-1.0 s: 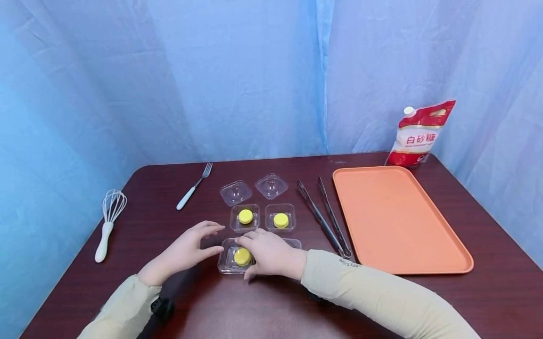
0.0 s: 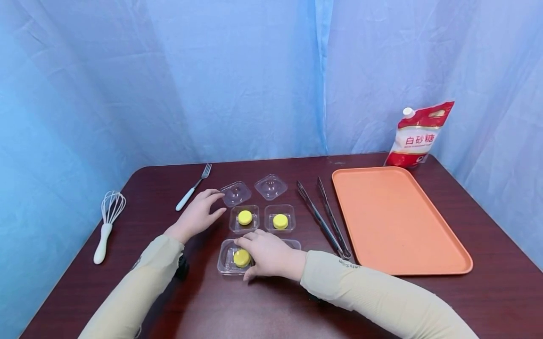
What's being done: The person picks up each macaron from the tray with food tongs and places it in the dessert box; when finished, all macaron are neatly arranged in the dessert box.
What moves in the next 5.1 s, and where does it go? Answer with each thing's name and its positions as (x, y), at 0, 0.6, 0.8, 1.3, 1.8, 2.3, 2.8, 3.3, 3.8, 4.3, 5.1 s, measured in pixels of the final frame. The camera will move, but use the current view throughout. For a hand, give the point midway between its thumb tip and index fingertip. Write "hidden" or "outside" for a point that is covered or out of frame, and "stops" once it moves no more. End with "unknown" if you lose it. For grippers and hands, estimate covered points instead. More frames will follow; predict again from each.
clear plastic dome lid: (235, 194) (236, 193) (237, 193) (235, 192) (227, 194) (220, 197) (214, 196) (209, 193) (220, 200) (238, 211) (244, 217)
left hand: (231, 202) (236, 201) (238, 202) (241, 207) (234, 209) (229, 206) (214, 195) (207, 189) (215, 192) (233, 200) (247, 205)

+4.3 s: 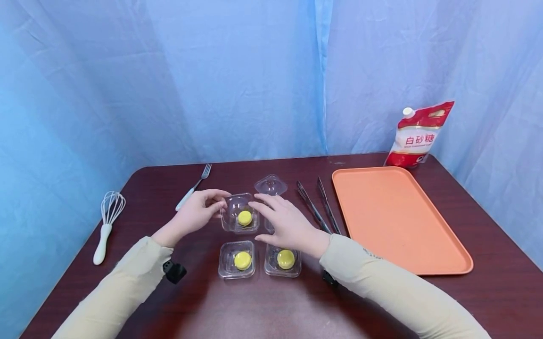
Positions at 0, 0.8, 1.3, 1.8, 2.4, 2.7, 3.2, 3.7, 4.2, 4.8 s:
left hand: (233, 200) (247, 205) (251, 214) (247, 214) (244, 218) stops

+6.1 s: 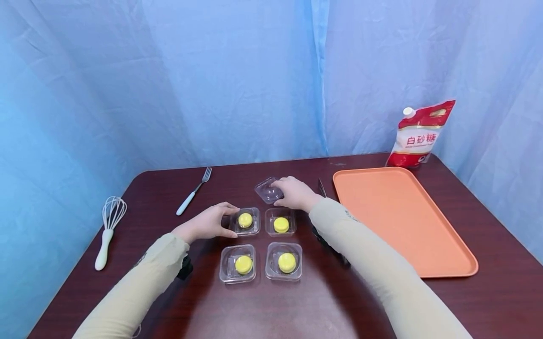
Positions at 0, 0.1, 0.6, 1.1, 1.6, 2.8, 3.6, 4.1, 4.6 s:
clear plastic dome lid: (270, 190) (270, 190) (271, 190) (271, 190) (269, 188) (276, 191) (275, 206) (276, 209) (276, 211)
right hand: (277, 195) (278, 196) (278, 198) (278, 197) (276, 190) (284, 175) (279, 186) (281, 188) (282, 206)

